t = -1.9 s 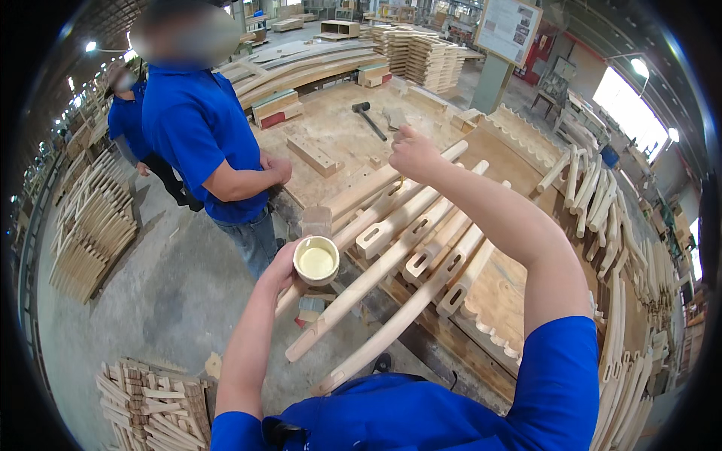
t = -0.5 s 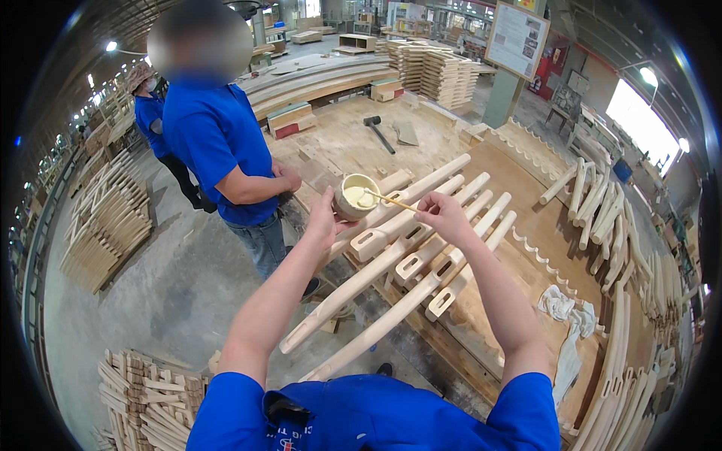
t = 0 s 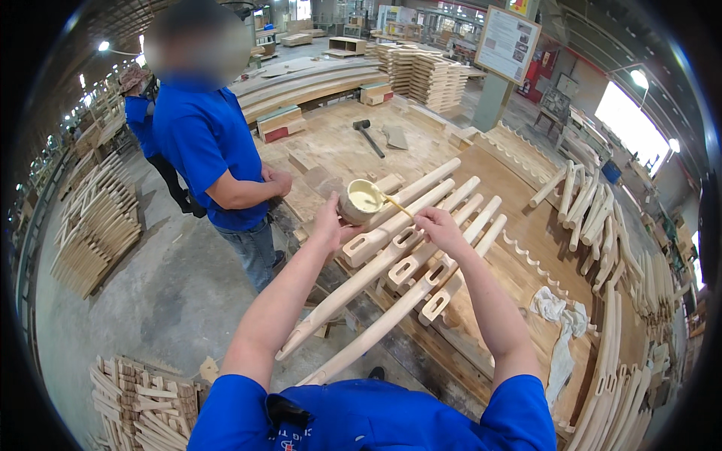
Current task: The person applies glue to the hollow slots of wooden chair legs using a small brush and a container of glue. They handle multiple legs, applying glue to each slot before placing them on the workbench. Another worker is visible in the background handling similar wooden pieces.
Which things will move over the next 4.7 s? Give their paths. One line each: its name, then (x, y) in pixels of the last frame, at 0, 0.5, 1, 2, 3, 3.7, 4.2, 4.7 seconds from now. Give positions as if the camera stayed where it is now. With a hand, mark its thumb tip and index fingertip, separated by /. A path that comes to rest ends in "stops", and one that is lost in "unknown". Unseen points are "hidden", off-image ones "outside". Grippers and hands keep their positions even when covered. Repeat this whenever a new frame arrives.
small round glue cup: (362, 201) (289, 240) (256, 282) (257, 279) (309, 261) (325, 271) (328, 254) (308, 264)
thin yellow glue brush: (400, 207) (407, 211) (400, 211) (408, 214) (347, 253) (384, 228) (371, 231) (358, 234)
left hand: (334, 192)/(345, 199) (266, 239)/(282, 232) (233, 284)/(249, 274) (232, 281)/(251, 271) (274, 256)/(296, 255) (294, 259)/(313, 261) (305, 253)/(324, 246) (288, 262)/(307, 254)
right hand: (417, 219)/(414, 223) (426, 220)/(424, 216) (422, 221)/(418, 218) (428, 229)/(425, 224) (374, 256)/(377, 250) (414, 223)/(415, 225) (375, 213)/(379, 218) (361, 214)/(364, 217)

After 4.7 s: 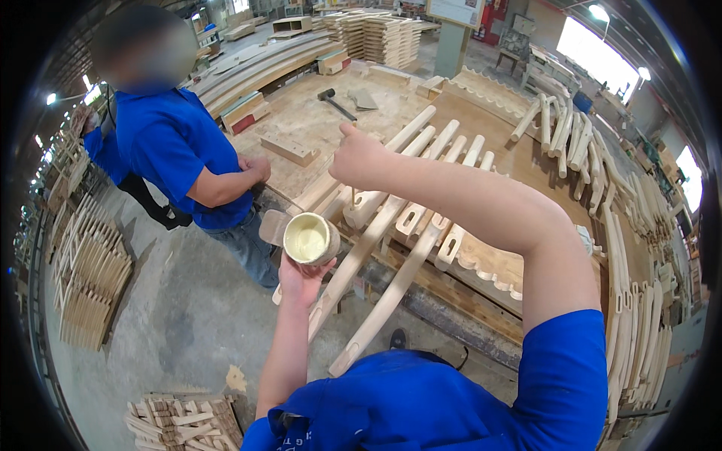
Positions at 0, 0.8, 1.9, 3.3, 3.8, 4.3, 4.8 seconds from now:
small round glue cup: (309, 240) (308, 261) (323, 225) (291, 251) (285, 260) stops
thin yellow glue brush: (353, 195) hidden (362, 228) (376, 212) (388, 200) (375, 217) (388, 197)
left hand: (288, 243)/(305, 230) (283, 261)/(301, 249) (291, 232)/(306, 225) (264, 264)/(280, 255) (259, 272)/(273, 262) stops
right hand: (352, 175)/(356, 177) (369, 164)/(371, 165) (388, 233)/(390, 230) (404, 212)/(401, 210) (416, 205)/(412, 202) (411, 220)/(405, 215) (416, 207)/(412, 203)

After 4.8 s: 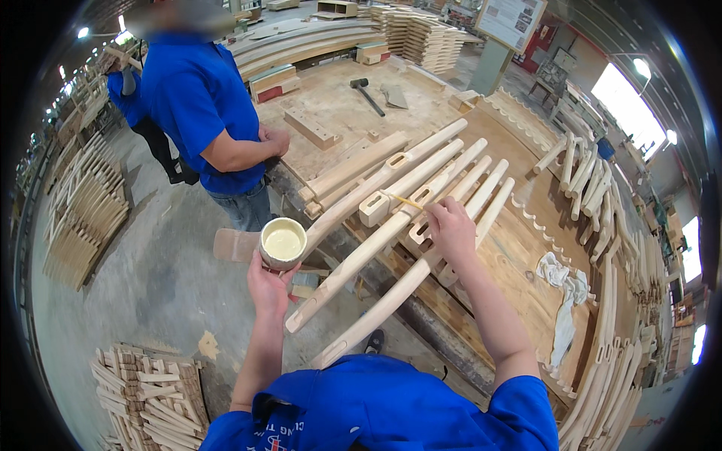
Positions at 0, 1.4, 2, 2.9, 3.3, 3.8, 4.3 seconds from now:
small round glue cup: (282, 244) (335, 247) (382, 221) (359, 265) (362, 266) (361, 267) (357, 263)
thin yellow glue brush: (406, 201) (386, 235) (426, 219) (442, 183) (426, 190) (426, 192) (430, 186)
left hand: (255, 252)/(270, 243) (297, 247)/(314, 241) (347, 221)/(363, 214) (325, 253)/(346, 250) stops
right hand: (431, 217)/(429, 212) (436, 234)/(432, 231) (454, 224)/(457, 221) (463, 170)/(468, 174) (439, 169)/(443, 174) (438, 171)/(442, 175) (442, 164)/(443, 164)

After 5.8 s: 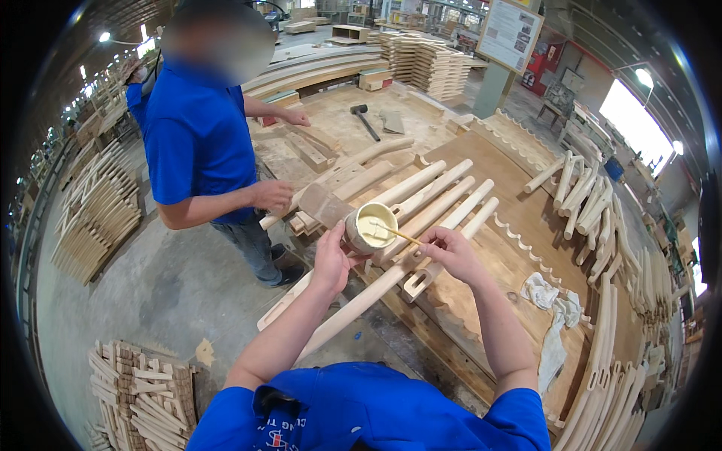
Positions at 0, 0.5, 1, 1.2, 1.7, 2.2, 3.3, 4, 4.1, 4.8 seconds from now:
small round glue cup: (372, 228) (321, 242) (292, 267) (294, 268) (290, 271) (296, 273) (295, 273) (293, 276) (294, 276) (311, 268)
thin yellow glue brush: (399, 233) (416, 217) (406, 224) (408, 223) (417, 229) (407, 230) (419, 220) (415, 220) (417, 217) (409, 224)
left hand: (339, 223)/(353, 219) (292, 243)/(307, 236) (267, 268)/(282, 258) (267, 270)/(282, 260) (266, 274)/(282, 264) (270, 275)/(286, 265) (268, 277)/(284, 266) (268, 280)/(283, 268) (267, 280)/(284, 270) (281, 267)/(298, 260)
right hand: (424, 244)/(421, 248) (438, 227)/(435, 223) (431, 233)/(427, 229) (430, 232)/(427, 227) (441, 237)/(437, 231) (435, 243)/(430, 236) (442, 238)/(440, 231) (437, 233)/(434, 226) stops

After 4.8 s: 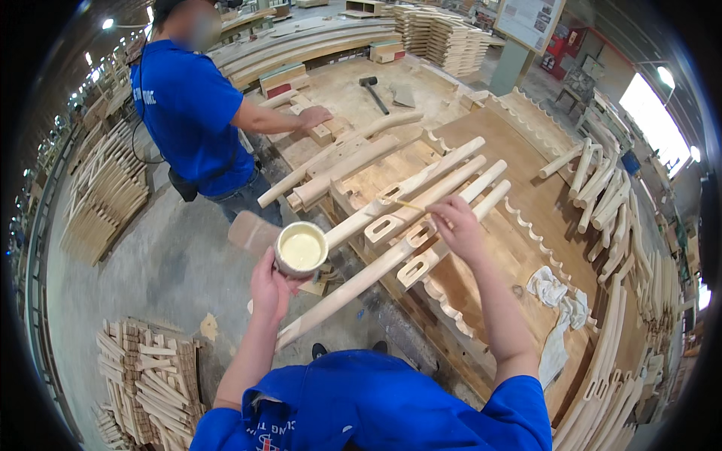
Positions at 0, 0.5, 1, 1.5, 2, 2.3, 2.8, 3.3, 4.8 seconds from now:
small round glue cup: (301, 249) (332, 243) (328, 240) (334, 249) (342, 266) (335, 267) (333, 265) (326, 269) (357, 235)
thin yellow glue brush: (407, 205) (357, 245) (361, 243) (380, 225) hidden hidden hidden hidden (407, 241)
left hand: (269, 249)/(289, 241) (295, 230)/(310, 235) (291, 228)/(309, 231) (303, 235)/(322, 238) (314, 248)/(333, 250) (308, 250)/(330, 253) (302, 249)/(327, 248) (295, 253)/(320, 252) (320, 229)/(335, 226)
right hand: (434, 219)/(432, 211) (392, 229)/(395, 228) (385, 249)/(389, 254) (412, 227)/(414, 229) (420, 196)/(424, 202) (406, 206)/(410, 213) (404, 208)/(407, 215) (410, 197)/(413, 194) (429, 262)/(427, 259)

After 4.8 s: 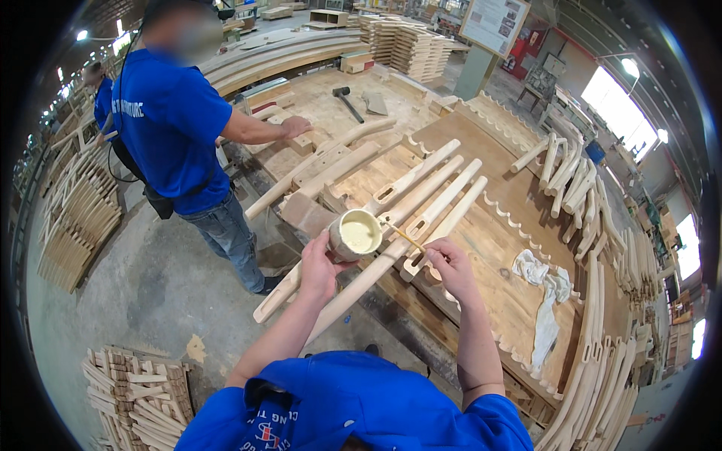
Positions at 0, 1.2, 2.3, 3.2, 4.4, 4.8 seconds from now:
small round glue cup: (357, 235) hidden (266, 271) (260, 271) (287, 266) (330, 251)
thin yellow glue brush: (405, 236) (402, 238) (402, 240) (403, 231) (399, 207) (358, 245)
right hand: (427, 253)/(424, 250) (431, 243)/(427, 237) (433, 250)/(431, 243) (433, 253)/(430, 244) (429, 216)/(425, 210) (401, 234)/(395, 231)

